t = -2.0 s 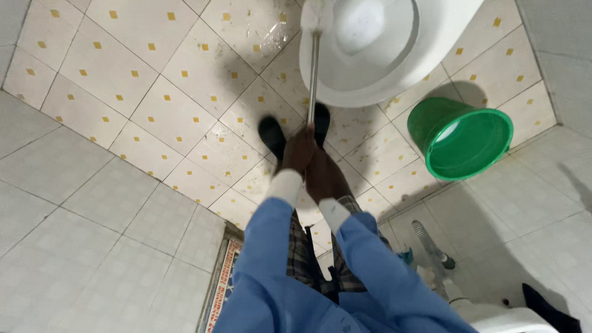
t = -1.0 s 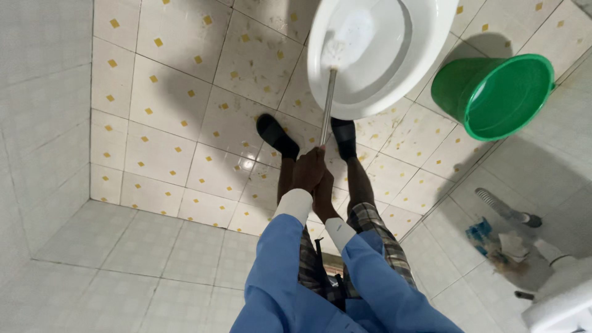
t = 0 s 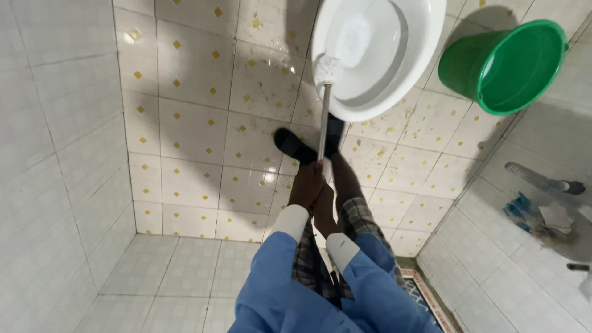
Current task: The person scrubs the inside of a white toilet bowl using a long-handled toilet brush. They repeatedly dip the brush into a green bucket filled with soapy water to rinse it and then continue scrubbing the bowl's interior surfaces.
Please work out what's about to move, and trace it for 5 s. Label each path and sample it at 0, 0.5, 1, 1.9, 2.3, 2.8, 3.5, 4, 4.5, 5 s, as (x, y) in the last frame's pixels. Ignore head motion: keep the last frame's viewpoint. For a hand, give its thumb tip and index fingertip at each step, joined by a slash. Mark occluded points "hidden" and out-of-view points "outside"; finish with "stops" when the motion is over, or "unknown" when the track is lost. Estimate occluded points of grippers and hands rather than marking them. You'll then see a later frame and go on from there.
long-handled toilet brush: (325, 122) (322, 115) (325, 102) (339, 70) (332, 76) (324, 81) (330, 86) (333, 83) (339, 72) (337, 63)
left hand: (320, 161)/(319, 171) (320, 153)/(319, 155) (319, 148)/(317, 150) (322, 121)/(319, 127) (315, 132)/(315, 118) (306, 127)/(304, 123) (309, 119)/(299, 128) (306, 126)/(304, 116) (311, 112)/(303, 109) (315, 101)/(303, 112)
right hand: (320, 178)/(309, 184) (320, 170)/(308, 174) (318, 163)/(307, 162) (322, 139)/(309, 138) (312, 147)/(306, 141) (297, 139)/(288, 142) (292, 137)/(284, 132) (303, 131)/(293, 132) (305, 123)/(292, 124) (306, 121)/(293, 123)

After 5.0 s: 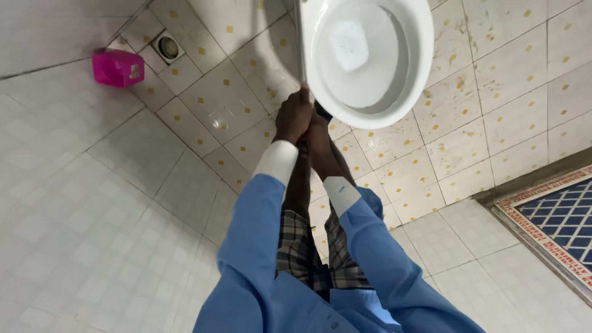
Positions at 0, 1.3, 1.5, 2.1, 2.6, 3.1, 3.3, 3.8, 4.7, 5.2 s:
long-handled toilet brush: (301, 39) (335, 10) (319, 22) (351, 21) (323, 14) (330, 28) (351, 33) (343, 57) (324, 100) (329, 104)
left hand: (307, 88)/(309, 103) (326, 79)/(323, 68) (319, 90)/(315, 72) (338, 96)/(336, 77) (321, 69)/(324, 96) (321, 90)/(314, 88) (329, 91)/(322, 95) (318, 109)/(314, 110) (303, 147)/(302, 136) (321, 129)/(321, 137)
right hand: (309, 112)/(299, 122) (330, 84)/(317, 98) (330, 89)/(321, 115) (343, 96)/(326, 111) (342, 88)/(321, 112) (325, 103)/(309, 114) (330, 103)/(315, 113) (316, 122)/(304, 125) (314, 149)/(299, 156) (333, 144)/(322, 157)

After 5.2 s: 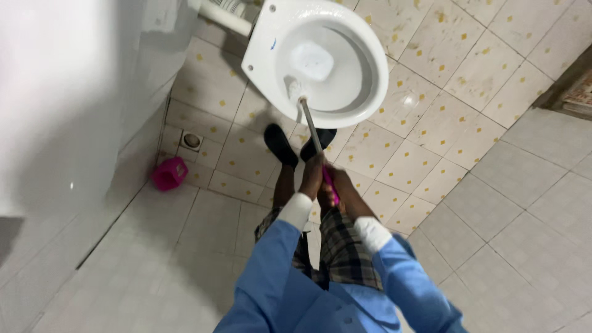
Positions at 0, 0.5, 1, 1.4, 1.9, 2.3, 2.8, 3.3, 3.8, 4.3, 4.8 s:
long-handled toilet brush: (313, 130) (305, 128) (307, 110) (309, 93) (321, 92) (340, 87) (319, 83) (353, 112) (368, 131) (366, 136) (324, 149)
left hand: (320, 151)/(325, 156) (318, 151)/(323, 148) (312, 143)/(311, 130) (319, 126)/(315, 113) (326, 116)/(320, 105) (342, 116)/(337, 105) (324, 115)/(320, 101) (345, 141)/(345, 129) (368, 157)/(366, 143) (369, 161)/(364, 147) (336, 181)/(327, 164)
right hand: (330, 162)/(324, 178) (324, 161)/(319, 179) (321, 142)/(316, 152) (326, 125)/(320, 139) (332, 109)/(332, 126) (348, 109)/(345, 121) (332, 108)/(327, 124) (352, 140)/(344, 150) (374, 157)/(368, 165) (376, 162)/(371, 170) (344, 181)/(338, 191)

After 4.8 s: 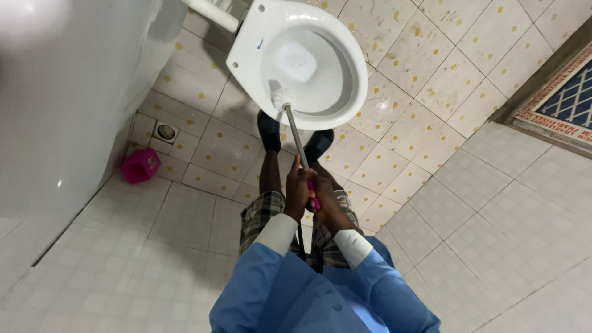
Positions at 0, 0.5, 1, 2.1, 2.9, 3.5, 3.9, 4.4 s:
long-handled toilet brush: (297, 138) (345, 140) (313, 141) (295, 116) (297, 124) (283, 99) (283, 98) (291, 93)
left hand: (307, 170)/(299, 153) (349, 173)/(345, 158) (334, 158)/(336, 161) (318, 129)/(326, 127) (337, 139)/(318, 129) (317, 124)/(303, 115) (313, 116)/(302, 109) (316, 115)/(315, 111)
right hand: (315, 171)/(308, 180) (355, 177)/(346, 184) (338, 175)/(330, 182) (322, 139)/(330, 153) (337, 152)/(330, 154) (307, 132)/(309, 141) (309, 124)/(308, 135) (310, 115)/(308, 125)

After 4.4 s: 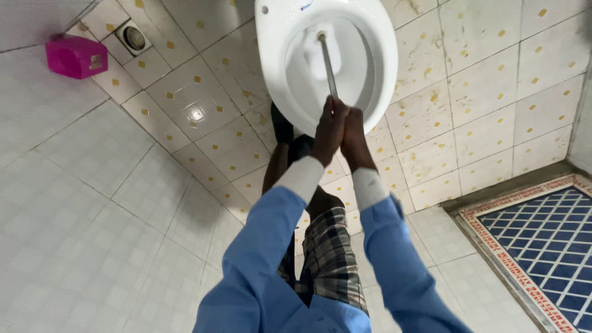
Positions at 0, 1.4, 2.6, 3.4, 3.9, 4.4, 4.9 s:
long-handled toilet brush: (329, 71) (362, 109) (367, 97) (341, 76) (340, 81) (334, 96) (324, 101)
left hand: (343, 106)/(337, 103) (375, 151)/(366, 137) (398, 126)/(388, 116) (359, 94)/(385, 98) (351, 107)/(370, 107) (341, 120)/(354, 126) (335, 134)/(337, 128)
right hand: (338, 102)/(329, 111) (373, 153)/(367, 154) (396, 122)/(390, 129) (364, 95)/(369, 101) (359, 121)/(366, 110) (339, 139)/(347, 126) (331, 142)/(332, 131)

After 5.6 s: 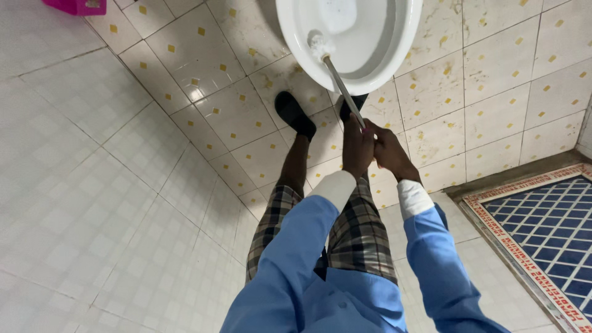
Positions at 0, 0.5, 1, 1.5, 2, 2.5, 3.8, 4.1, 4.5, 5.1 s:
long-handled toilet brush: (343, 91) (340, 83) (337, 77) (348, 99) (354, 94) (355, 93) (356, 60) (356, 75) (362, 81) (366, 76)
left hand: (369, 126)/(358, 113) (365, 123)/(346, 107) (357, 120)/(350, 102) (370, 135)/(352, 121) (370, 127)/(353, 114) (363, 129)/(351, 110) (351, 109)/(345, 87) (349, 118)/(343, 95) (349, 119)/(349, 97) (354, 107)/(353, 89)
right hand: (368, 140)/(360, 122) (361, 130)/(355, 115) (347, 127)/(345, 111) (363, 139)/(361, 150) (360, 132)/(355, 138) (360, 134)/(352, 134) (358, 113)/(346, 105) (348, 130)/(342, 120) (350, 123)/(344, 112) (354, 111)/(342, 112)

